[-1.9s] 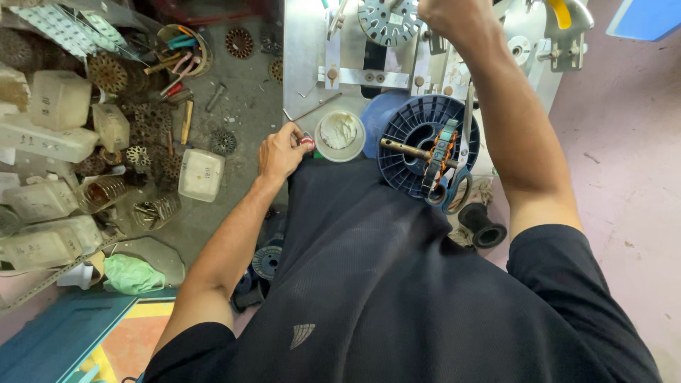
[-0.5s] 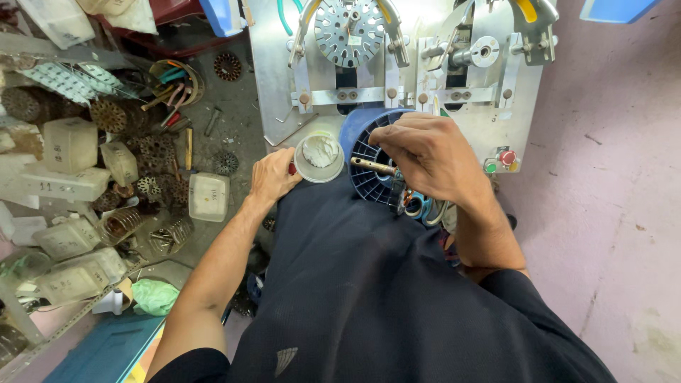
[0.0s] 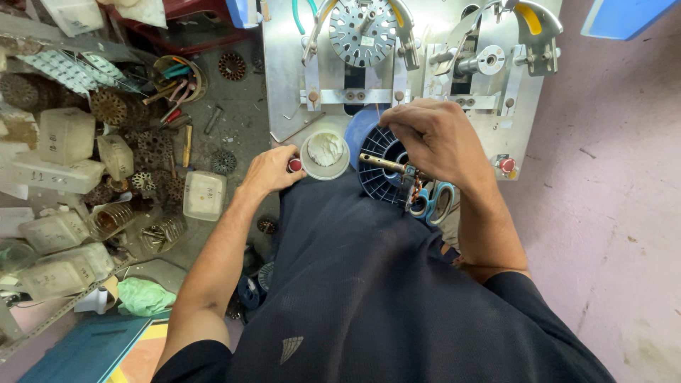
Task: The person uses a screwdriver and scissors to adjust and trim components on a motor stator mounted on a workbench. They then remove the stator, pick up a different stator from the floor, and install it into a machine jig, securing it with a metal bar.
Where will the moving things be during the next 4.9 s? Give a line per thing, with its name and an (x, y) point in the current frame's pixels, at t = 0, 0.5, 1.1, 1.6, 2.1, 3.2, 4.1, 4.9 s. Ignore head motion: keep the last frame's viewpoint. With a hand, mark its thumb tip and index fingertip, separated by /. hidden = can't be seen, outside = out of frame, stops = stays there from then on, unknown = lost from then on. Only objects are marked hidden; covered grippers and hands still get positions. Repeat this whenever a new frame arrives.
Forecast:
left hand: (302, 172)/(294, 156) (361, 98)/(362, 105) (394, 138)/(394, 132) (364, 125)/(363, 119) (337, 113)/(336, 105) (342, 110)/(340, 104) (359, 122)/(359, 120) (379, 106)/(378, 107)
right hand: (394, 121)/(382, 116) (375, 146)/(360, 142) (380, 11)/(381, 5) (372, 0)/(375, 1) outside/(404, 2) outside outside (444, 138)/(445, 138)

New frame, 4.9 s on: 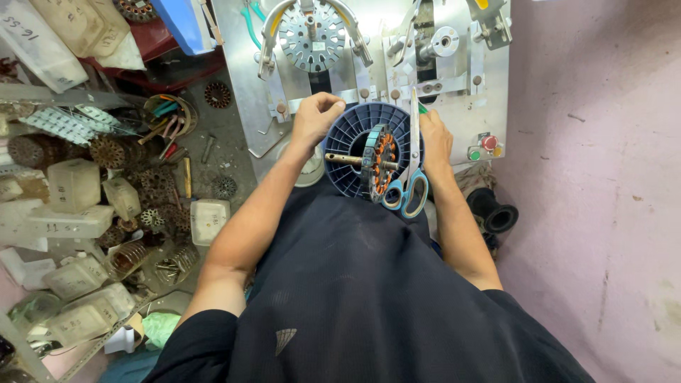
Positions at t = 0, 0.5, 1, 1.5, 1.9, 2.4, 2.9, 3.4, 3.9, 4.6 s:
left hand: (343, 103)/(344, 104) (359, 93)/(364, 92) (323, 61)/(323, 60) (317, 62)/(322, 62) (318, 59)/(322, 61) (318, 63)/(322, 62) (318, 63)/(321, 61) (320, 63)/(323, 59) (324, 64)/(324, 60) (319, 60)/(321, 59)
right hand: (417, 124)/(419, 123) (387, 111)/(388, 111) (339, 101)/(343, 90) (339, 99)/(342, 91) (338, 99)/(340, 92) (338, 99)/(340, 94) (352, 84)/(343, 84) (351, 86)/(343, 78) (344, 94)/(345, 88) (349, 87)/(344, 80)

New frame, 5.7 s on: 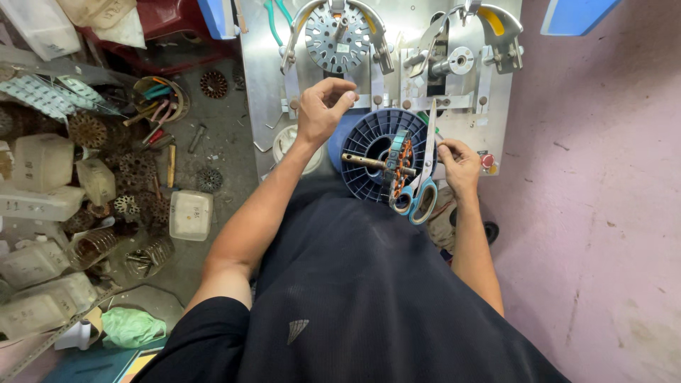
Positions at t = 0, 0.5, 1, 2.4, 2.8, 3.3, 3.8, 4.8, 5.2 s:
blue-handled scissors: (427, 168) (427, 168) (427, 168) (446, 163) (428, 167) (428, 178) (443, 181) (401, 198) (410, 201)
green-handled screwdriver: (441, 136) (441, 136) (441, 136) hidden hidden (454, 205) (466, 217) (410, 249) (416, 252)
small white insulation paper piece: hidden hidden hidden hidden hidden hidden hidden (374, 127) (388, 134)
left hand: (352, 93)/(354, 87) (376, 162)/(393, 129) (378, 177)/(407, 152) (321, 144)/(322, 144) (320, 143)/(318, 140) (307, 142)/(302, 141) (310, 144)/(309, 142) (372, 132)/(370, 113) (386, 139)/(385, 125)
right hand: (440, 146)/(439, 142) (454, 151)/(457, 145) (452, 142)/(459, 133) (429, 197)/(449, 192) (424, 198)/(443, 182) (421, 210)/(439, 198) (436, 209)/(443, 202) (386, 254)/(393, 227) (391, 250)/(398, 228)

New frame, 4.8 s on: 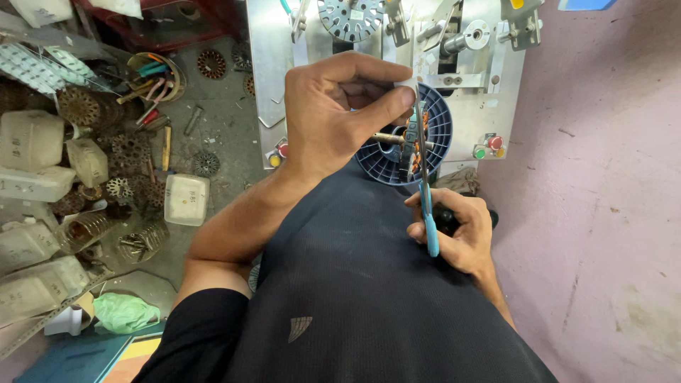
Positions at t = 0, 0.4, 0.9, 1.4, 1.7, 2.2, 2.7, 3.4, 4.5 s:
blue-handled scissors: (424, 170) (432, 174) (441, 138) (438, 118) stops
green-handled screwdriver: (445, 216) (451, 221) (448, 177) (454, 186) (454, 188) (450, 191) (465, 189) (464, 191) (461, 181)
small white insulation paper piece: (408, 85) (421, 93) (421, 134) (420, 162) (418, 157) (425, 161) (433, 158) (430, 159) (436, 154)
left hand: (405, 91)/(404, 70) (419, 99)/(419, 84) (419, 134)/(420, 121) (414, 164)/(417, 155) (412, 155)/(414, 145) (418, 158)/(422, 147) (431, 171)/(432, 155) (424, 160)/(426, 149) (417, 156)/(434, 130)
right hand: (407, 229)/(413, 202) (411, 225)/(418, 204) (426, 166)/(452, 155) (421, 165)/(427, 156) (420, 164)/(427, 152) (429, 160)/(436, 156) (436, 163)/(443, 156) (431, 163)/(439, 154) (435, 158)/(448, 153)

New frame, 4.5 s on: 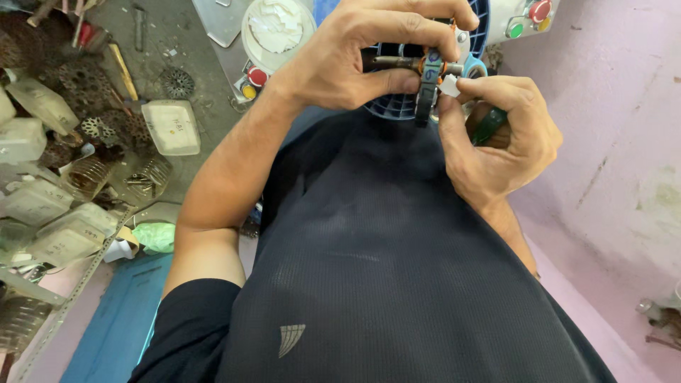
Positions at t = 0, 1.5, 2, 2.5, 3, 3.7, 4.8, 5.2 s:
green-handled screwdriver: (487, 127) (489, 99) (503, 69) (504, 61) (581, 49) (453, 184) (483, 126) hidden
copper-wound stator with shaft: (430, 77) (423, 74) (425, 79) (420, 74) (428, 72) (422, 77) (425, 73) (429, 52)
left hand: (420, 93)/(447, 51) (417, 81)/(437, 48) (407, 95)/(437, 49) (397, 76)/(426, 42) (413, 129)/(444, 31) (414, 97)/(436, 59) (418, 81)/(437, 37) (285, 43)/(286, 39)
right hand: (448, 89)/(470, 84) (449, 92)/(452, 78) (440, 85)/(461, 65) (456, 80)/(474, 76) (595, 38)/(644, 16) (438, 133)/(475, 173) (470, 103)/(513, 133) (492, 105)/(496, 88)

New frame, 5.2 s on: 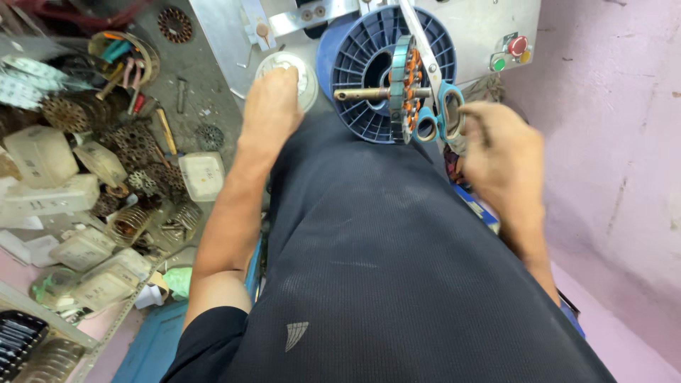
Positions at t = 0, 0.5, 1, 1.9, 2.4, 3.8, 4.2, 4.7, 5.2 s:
blue-handled scissors: (433, 74) (444, 70) (468, 72) (516, 96) (486, 55) (378, 19) hidden hidden hidden
green-handled screwdriver: hidden hidden hidden hidden hidden (437, 46) (396, 73) (411, 42) (431, 35)
copper-wound stator with shaft: (404, 90) (404, 90) (404, 90) (404, 90) (404, 90) (350, 73) (331, 77) (355, 58) (373, 62)
left hand: (293, 88)/(294, 85) (290, 76)/(291, 76) (292, 88)/(293, 83) (291, 54)/(288, 26) (279, 81)/(278, 71) (334, 100)/(321, 83) (322, 107)/(314, 97) (356, 75)/(345, 64) (371, 79)/(360, 67)
right hand: (466, 119)/(468, 105) (441, 123)/(456, 104) (468, 126)/(468, 105) (485, 186)/(460, 135) (457, 108)/(478, 90) (407, 55)/(400, 38) (368, 108)/(361, 68) (369, 83)/(372, 43) (393, 64)/(401, 34)

